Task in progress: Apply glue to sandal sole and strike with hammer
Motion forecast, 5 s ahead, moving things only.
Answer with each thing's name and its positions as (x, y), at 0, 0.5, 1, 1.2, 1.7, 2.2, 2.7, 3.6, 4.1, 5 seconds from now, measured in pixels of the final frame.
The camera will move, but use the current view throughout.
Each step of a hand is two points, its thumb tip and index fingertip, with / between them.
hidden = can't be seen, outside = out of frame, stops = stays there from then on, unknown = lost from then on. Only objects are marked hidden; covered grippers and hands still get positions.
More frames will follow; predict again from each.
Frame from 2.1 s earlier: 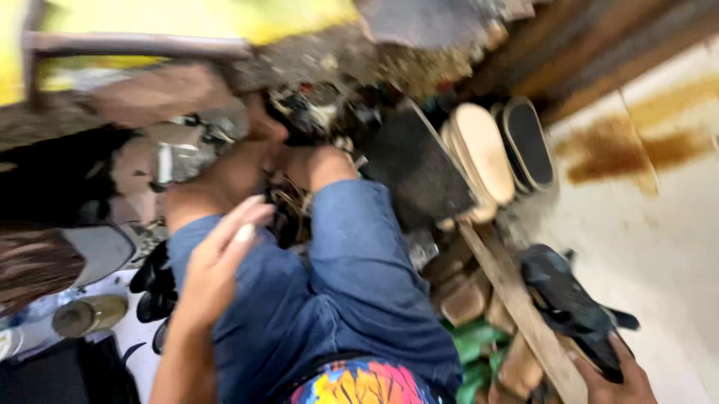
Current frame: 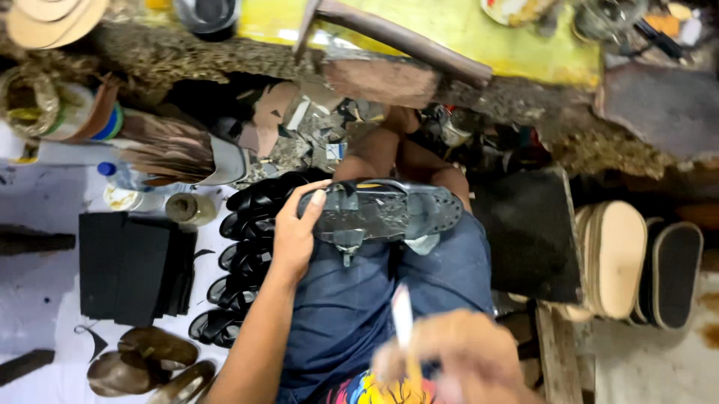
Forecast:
black sandal on a yellow last: (380, 211) (385, 211) (382, 212) (373, 216) (376, 214) (381, 210) (391, 224) (395, 225) stops
cigarette: hidden hidden hidden (575, 240) outside hidden hidden hidden hidden hidden
left hand: (322, 192)/(327, 181) (325, 199)/(327, 183) (323, 199)/(325, 184) (316, 204)/(323, 191) (322, 201)/(328, 189) (332, 203)/(336, 186) (345, 245)/(347, 217) (340, 237)/(343, 212) (355, 234)/(351, 210) (351, 244)/(348, 215)

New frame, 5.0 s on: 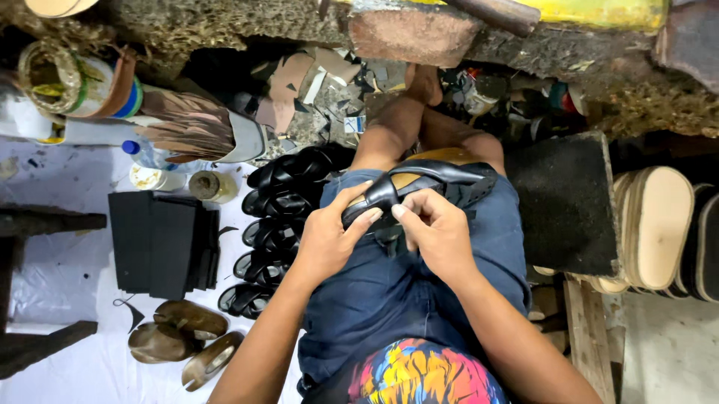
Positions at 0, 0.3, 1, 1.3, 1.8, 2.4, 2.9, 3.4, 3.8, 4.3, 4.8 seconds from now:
black sandal on a yellow last: (420, 189) (419, 184) (412, 188) (403, 185) (421, 190) (427, 191) (418, 191) (418, 191) (427, 191) (432, 191) (427, 198)
left hand: (375, 215)/(371, 186) (379, 203)/(372, 176) (374, 211)/(357, 154) (391, 190)/(387, 144) (418, 197)/(439, 151) (445, 182)/(434, 151) (441, 187)/(431, 155) (443, 191)/(433, 156) (459, 189)/(418, 167) (446, 201)/(423, 163) (456, 211)/(447, 154)
right hand: (399, 210)/(401, 213) (393, 207)/(397, 213) (464, 163)/(483, 133) (448, 162)/(447, 157) (464, 201)/(457, 206) (447, 198)/(442, 208) (475, 209)/(459, 226) (472, 193)/(474, 206) (479, 196)/(498, 211) (475, 191)/(471, 163) (470, 198)/(472, 157)

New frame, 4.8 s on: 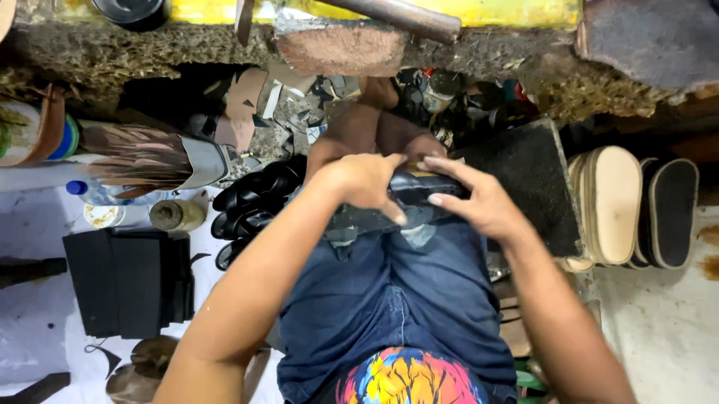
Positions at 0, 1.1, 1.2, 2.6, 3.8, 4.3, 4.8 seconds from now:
black sandal on a yellow last: (388, 204) (397, 199) (391, 198) (402, 194) (389, 195) (393, 195) (394, 192)
left hand: (416, 215)/(403, 157) (367, 236)/(366, 181) (361, 231)/(360, 185) (367, 216)/(359, 178) (392, 220)/(397, 162) (418, 199)/(423, 162) (425, 192)/(412, 171)
right hand: (428, 200)/(426, 158) (379, 259)/(369, 249) (375, 246)/(365, 235) (387, 216)/(384, 230) (428, 216)/(423, 223) (434, 201)/(426, 212) (457, 198)/(448, 206)

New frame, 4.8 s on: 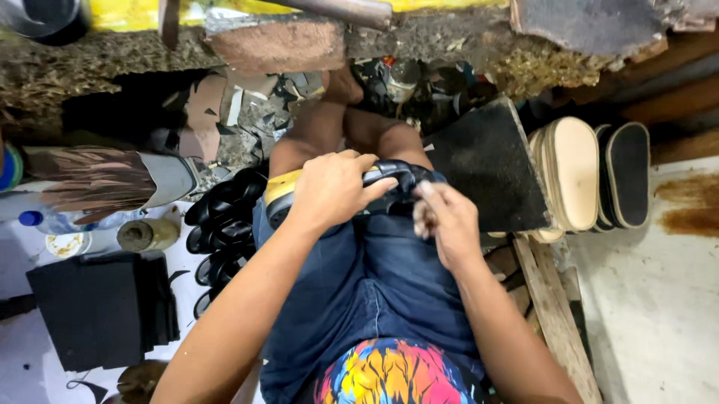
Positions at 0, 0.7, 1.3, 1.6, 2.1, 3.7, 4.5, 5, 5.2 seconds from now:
black sandal on a yellow last: (359, 189) (353, 196) (350, 193) (344, 181) (334, 171) (356, 176) (359, 180) (353, 189) (350, 182)
cobbler's hammer: (320, 6) (320, 6) (320, 6) (320, 6) outside (477, 224) (460, 223) (444, 175) (393, 160)
left hand: (389, 185)/(375, 167) (384, 188)/(369, 168) (380, 203)/(369, 160) (297, 198)/(287, 154) (281, 163)/(282, 160) (315, 162)/(311, 158) (305, 158)/(315, 157) (286, 153)/(321, 158) (286, 153)/(322, 158)
right hand: (422, 188)/(415, 197) (401, 171)/(405, 159) (392, 195)/(399, 171) (389, 170)/(400, 145) (241, 5)/outside (462, 227)/(482, 220) (441, 224)/(447, 217) (399, 175)/(401, 168) (371, 181)/(382, 158)

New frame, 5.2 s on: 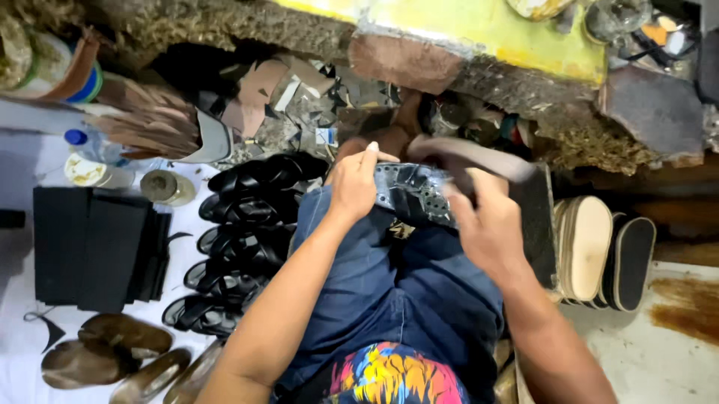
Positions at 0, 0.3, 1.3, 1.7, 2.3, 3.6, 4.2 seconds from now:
black sandal on a yellow last: (418, 193) (418, 187) (411, 188) (421, 249) (406, 241) (403, 246) (396, 242)
cobbler's hammer: (466, 185) (469, 178) (464, 185) (571, 291) (484, 199) (517, 226) (484, 246)
left hand: (371, 151)/(397, 165) (370, 142)/(399, 157) (341, 148)/(369, 150) (435, 121)/(446, 156) (417, 153)/(415, 160) (415, 161)/(410, 164) (408, 162)/(408, 162)
right hand: (443, 197)/(457, 180) (454, 198)/(463, 179) (442, 193)/(453, 187) (566, 253)/(557, 250) (461, 204)/(471, 218) (476, 199)/(476, 206) (445, 225)/(458, 242)

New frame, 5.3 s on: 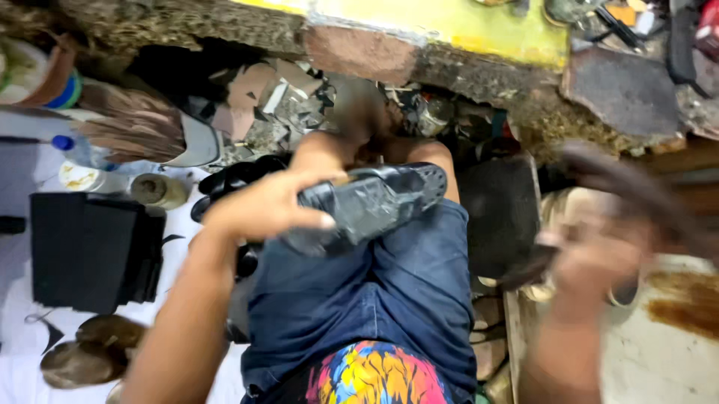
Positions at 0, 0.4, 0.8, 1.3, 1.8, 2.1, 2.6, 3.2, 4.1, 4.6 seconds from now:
black sandal on a yellow last: (365, 206) (347, 191) (336, 198) (360, 200) (337, 197) (345, 197) (351, 186) (349, 182) (354, 183) (342, 189)
cobbler's hammer: (590, 219) (419, 194) (406, 194) (381, 307) (381, 307) (381, 307) (465, 304) (400, 186) (325, 201) (289, 191)
left hand: (331, 225)/(345, 179) (313, 206)/(335, 167) (309, 205)/(328, 164) (331, 213)/(330, 170) (288, 191)/(293, 175) (311, 185)/(299, 172) (287, 164)/(304, 165) (285, 164)/(297, 181) (277, 166)/(296, 170) (275, 171)/(291, 191)
right hand: (598, 211)/(604, 207) (411, 192)/(424, 182) (407, 192)/(416, 180) (456, 276)/(453, 265) (327, 211)/(322, 200) (348, 230)/(345, 226) (471, 270)/(472, 257) (390, 215)/(394, 203) (337, 185)/(344, 201) (317, 175)/(324, 167)

